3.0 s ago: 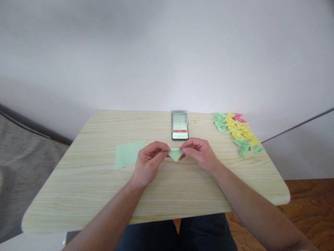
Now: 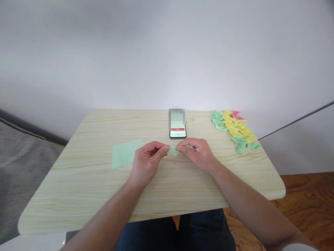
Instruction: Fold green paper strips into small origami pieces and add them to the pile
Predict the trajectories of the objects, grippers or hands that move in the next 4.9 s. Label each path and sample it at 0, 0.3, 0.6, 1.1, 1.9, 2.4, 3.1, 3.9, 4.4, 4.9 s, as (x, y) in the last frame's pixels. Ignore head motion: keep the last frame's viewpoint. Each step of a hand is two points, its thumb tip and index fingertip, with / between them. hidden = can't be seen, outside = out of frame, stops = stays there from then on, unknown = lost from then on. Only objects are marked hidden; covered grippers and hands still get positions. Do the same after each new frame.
left hand: (169, 148)/(168, 150) (168, 147)/(167, 149) (169, 148)/(166, 148) (169, 149)/(166, 148) (169, 148)/(170, 147) (169, 149)/(170, 142) (169, 148)/(169, 147) stops
right hand: (178, 148)/(177, 150) (179, 148)/(176, 151) (178, 149)/(175, 152) (178, 148)/(176, 153) (181, 146)/(179, 148) (178, 151)/(176, 154) (178, 153)/(175, 155) (178, 155)/(175, 154) (178, 158)/(174, 155) (179, 153)/(176, 140)

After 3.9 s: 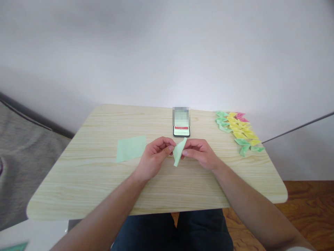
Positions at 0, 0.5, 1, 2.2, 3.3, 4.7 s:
right hand: (182, 153)/(178, 151) (182, 155)/(178, 152) (183, 151)/(181, 138) (179, 149)/(173, 146) (179, 153)/(177, 149) (181, 148)/(180, 143)

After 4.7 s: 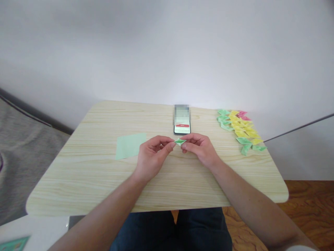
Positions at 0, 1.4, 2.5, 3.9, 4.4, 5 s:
left hand: (176, 145)/(174, 142) (177, 149)/(180, 146) (176, 147)/(178, 147) (175, 144)/(174, 143) stops
right hand: (182, 146)/(181, 141) (184, 148)/(183, 147) (181, 148)/(178, 144) (182, 145)/(184, 145) (181, 144)/(186, 145) (179, 150)/(180, 152)

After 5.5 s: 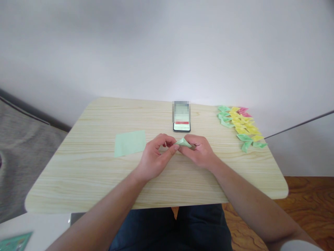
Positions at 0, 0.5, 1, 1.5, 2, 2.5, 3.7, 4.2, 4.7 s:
folded light green origami paper: (183, 143) (179, 146) (180, 146) (182, 143) (184, 144) (183, 174) (189, 177) stops
left hand: (177, 147)/(176, 145) (175, 145)/(175, 146) (175, 145)/(176, 145) (175, 145)/(175, 143) (175, 145)/(175, 144) (175, 179)/(184, 176) (185, 178)/(183, 180) (184, 174)/(180, 177) (183, 175)/(184, 171)
right hand: (179, 147)/(188, 153) (182, 143)/(180, 143) (183, 141)/(182, 143) (181, 150)/(181, 149) (183, 148)/(181, 145) (195, 182)/(185, 178) (196, 179)/(195, 178) (195, 175)/(198, 176) (198, 175)/(197, 172)

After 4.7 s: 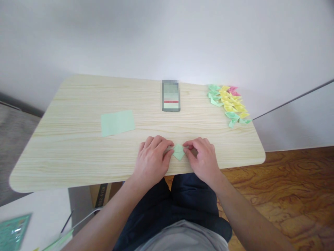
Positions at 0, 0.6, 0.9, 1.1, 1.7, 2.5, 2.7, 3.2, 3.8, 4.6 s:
left hand: (172, 150)/(174, 146) (176, 154)/(181, 151) (177, 155)/(179, 153) (176, 154)/(179, 151) (174, 159)/(177, 159) (173, 156)/(172, 158) (173, 155)/(170, 157) (172, 155)/(170, 157) (175, 157)/(176, 151) (171, 154)/(173, 145)
right hand: (187, 149)/(186, 147) (186, 152)/(184, 146) (186, 154)/(185, 150) (186, 153)/(186, 152) (186, 158)/(182, 158) (185, 155)/(186, 156) (184, 154)/(186, 155) (184, 153)/(188, 154) (185, 157)/(184, 152) (182, 151)/(178, 144)

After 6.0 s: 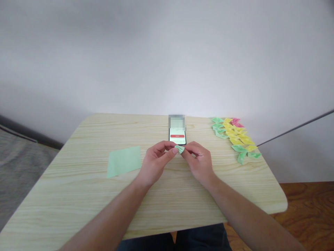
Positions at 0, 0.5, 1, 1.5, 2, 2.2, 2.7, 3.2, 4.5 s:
folded light green origami paper: (180, 149) (177, 151) (177, 156) (178, 158) (178, 160) (178, 160) (178, 157) (181, 159) (179, 155)
left hand: (177, 150)/(177, 147) (179, 154)/(176, 148) (177, 159)/(180, 156) (176, 161)/(179, 160) (173, 158)/(175, 160) (171, 157)/(173, 158) (175, 156)/(177, 156) (178, 159)/(180, 157) (177, 155)/(177, 156)
right hand: (181, 150)/(179, 151) (183, 153)/(178, 151) (180, 157)/(181, 157) (183, 161)/(180, 160) (186, 164)/(183, 164) (187, 164)/(184, 166) (182, 156)/(184, 154) (183, 159)/(181, 159) (182, 156)/(181, 155)

